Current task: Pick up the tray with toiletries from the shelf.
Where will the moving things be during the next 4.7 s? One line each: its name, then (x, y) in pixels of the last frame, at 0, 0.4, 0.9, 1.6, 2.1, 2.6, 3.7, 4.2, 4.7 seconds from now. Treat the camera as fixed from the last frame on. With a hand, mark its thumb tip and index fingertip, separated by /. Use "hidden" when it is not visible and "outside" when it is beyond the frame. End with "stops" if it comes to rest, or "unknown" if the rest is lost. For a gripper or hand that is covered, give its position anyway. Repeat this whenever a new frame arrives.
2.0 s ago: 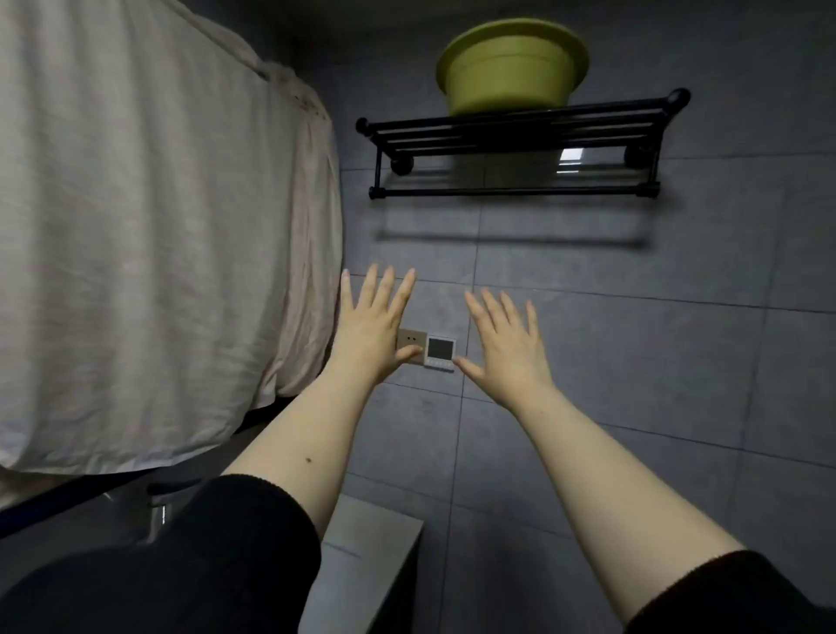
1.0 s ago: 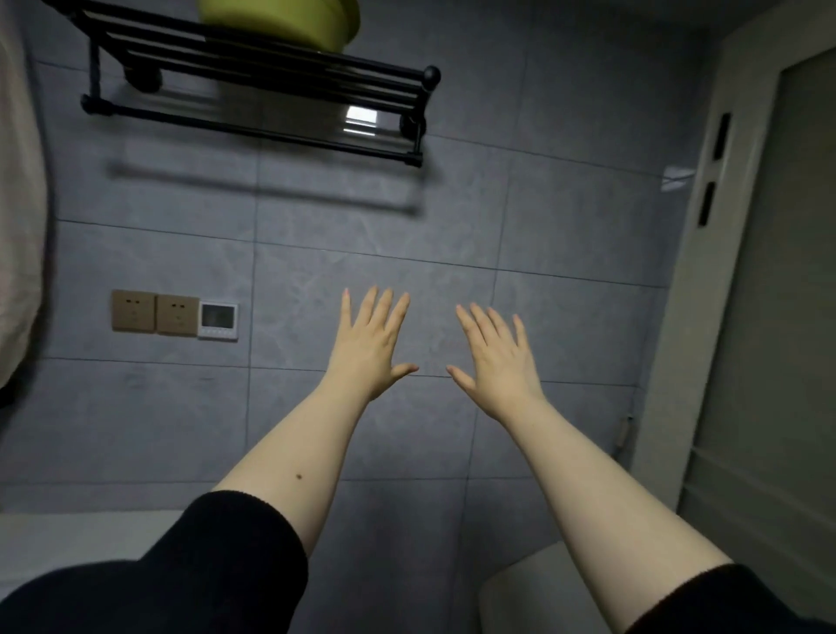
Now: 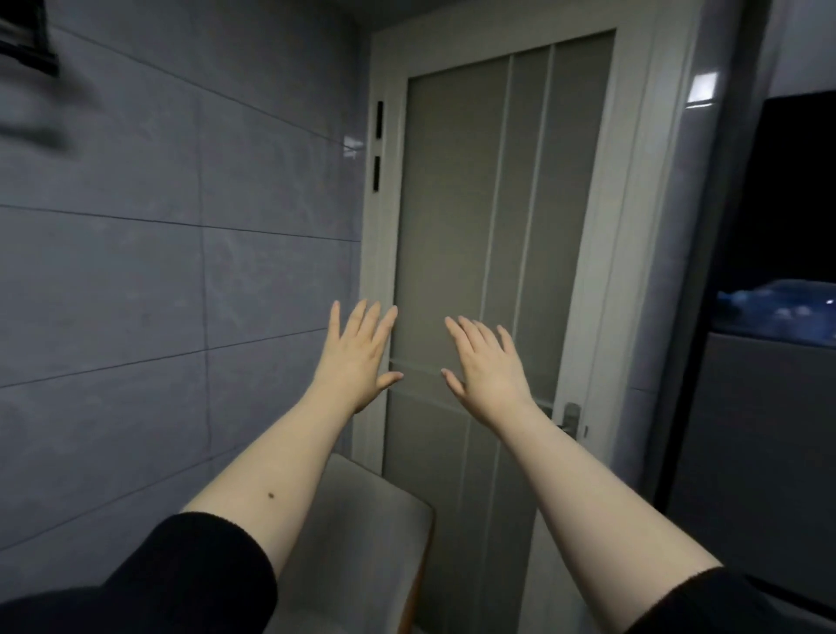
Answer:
blue hand soap pump bottle: (788, 311) (788, 311) (788, 311) (788, 311) (788, 311) (788, 311) (820, 310) (826, 311) outside
left hand: (407, 367)/(392, 297) (545, 364)/(530, 303) (744, 359)/(727, 328) outside/(812, 298) outside/(769, 293) outside/(763, 305) outside/(779, 292) (799, 302)/(746, 288) outside/(822, 330)
right hand: (444, 366)/(451, 314) (586, 370)/(593, 327) (835, 385)/outside outside outside outside outside outside outside

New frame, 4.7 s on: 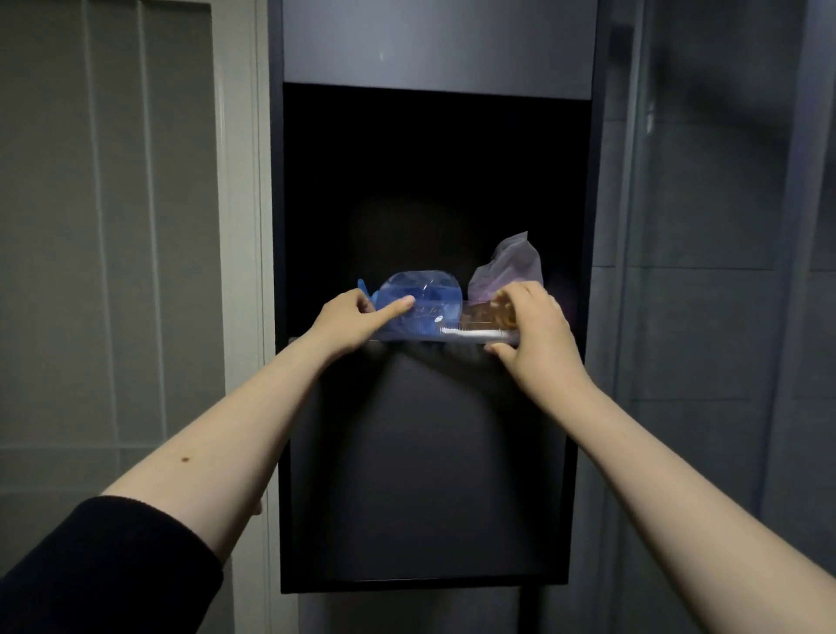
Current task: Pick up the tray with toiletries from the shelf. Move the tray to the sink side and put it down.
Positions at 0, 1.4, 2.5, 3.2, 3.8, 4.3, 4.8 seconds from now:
clear plastic tray: (444, 327) (309, 351) hidden hidden hidden hidden hidden
blue hand soap pump bottle: (419, 303) (274, 306) hidden hidden hidden hidden hidden
small amber bottle with gold cap: (489, 316) (358, 334) hidden hidden hidden hidden hidden
left hand: (409, 301)/(373, 321) (231, 339)/(168, 337) unknown
right hand: (489, 344)/(496, 307) (366, 393)/(380, 323) outside unknown

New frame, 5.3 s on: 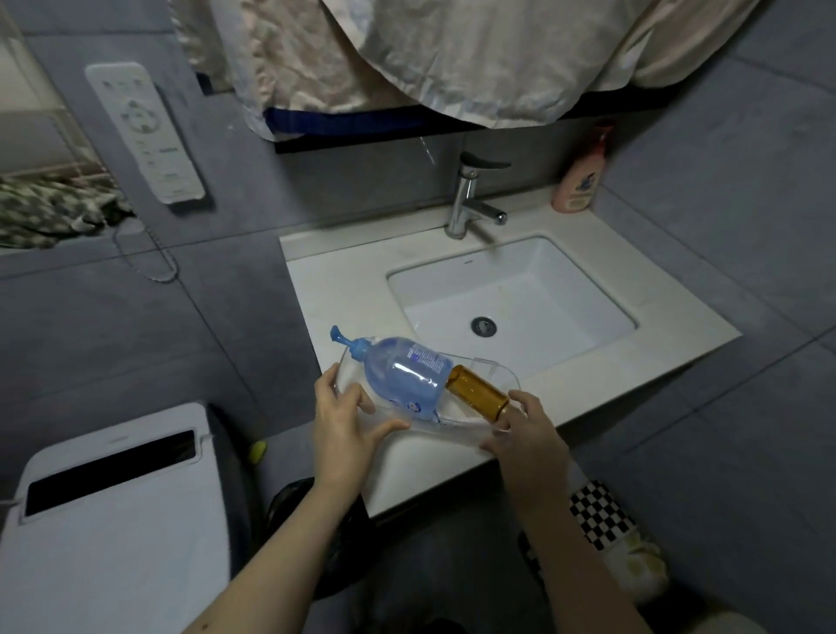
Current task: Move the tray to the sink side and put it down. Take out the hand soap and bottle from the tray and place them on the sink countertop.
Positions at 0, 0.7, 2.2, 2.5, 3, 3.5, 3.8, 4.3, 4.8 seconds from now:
clear plastic tray: (425, 397) (410, 422) (416, 412) (416, 412) (416, 412) (416, 412) (416, 412) (416, 412) (412, 403)
blue hand soap pump bottle: (404, 374) (384, 407) (380, 403) (387, 398) (379, 390) (368, 386) (364, 385) (359, 386) (359, 393)
small amber bottle with gold cap: (478, 393) (460, 409) (455, 404) (450, 397) (445, 393) (417, 389) (409, 386) (403, 383) (401, 381)
left hand: (406, 421)/(369, 415) (396, 455)/(360, 440) (338, 373)/(334, 375) (373, 359)/(362, 353) (403, 415)/(365, 350) (400, 411)/(346, 360) (388, 413)/(350, 362) (390, 408)/(337, 364) (396, 442)/(335, 367)
right hand: (484, 440)/(501, 420) (468, 466)/(482, 433) (469, 434)/(479, 408) (448, 407)/(452, 375) (435, 410)/(442, 388) (404, 408)/(415, 383) (399, 404)/(405, 387) (405, 411)/(419, 388) (428, 421)/(435, 412)

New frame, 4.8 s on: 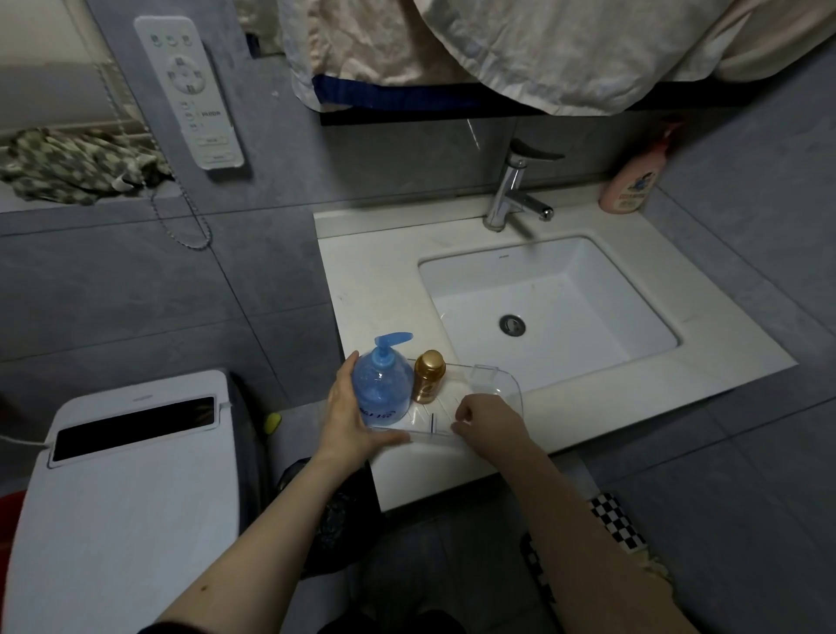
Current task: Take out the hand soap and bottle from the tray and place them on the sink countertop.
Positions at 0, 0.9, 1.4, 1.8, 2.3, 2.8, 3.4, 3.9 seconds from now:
clear plastic tray: (438, 401) (434, 358) (427, 331) (416, 306) (404, 274) (396, 248) (392, 229) (390, 225)
blue hand soap pump bottle: (383, 384) (372, 359) (367, 333) (361, 308) (354, 278) (351, 250) (348, 230) (347, 226)
small amber bottle with gold cap: (427, 376) (413, 338) (406, 313) (398, 290) (391, 262) (384, 237) (379, 218) (378, 215)
left hand: (416, 439)/(360, 354) (416, 392)/(338, 358) (411, 361)/(341, 330) (403, 333)/(337, 304) (391, 302)/(334, 276) (383, 273)/(334, 249) (379, 254)/(335, 233) (379, 252)/(330, 231)
right hand: (451, 421)/(458, 412) (455, 422)/(452, 367) (449, 390)/(444, 339) (431, 379)/(434, 326) (416, 341)/(421, 289) (404, 306)/(414, 262) (404, 285)/(409, 243) (418, 283)/(408, 239)

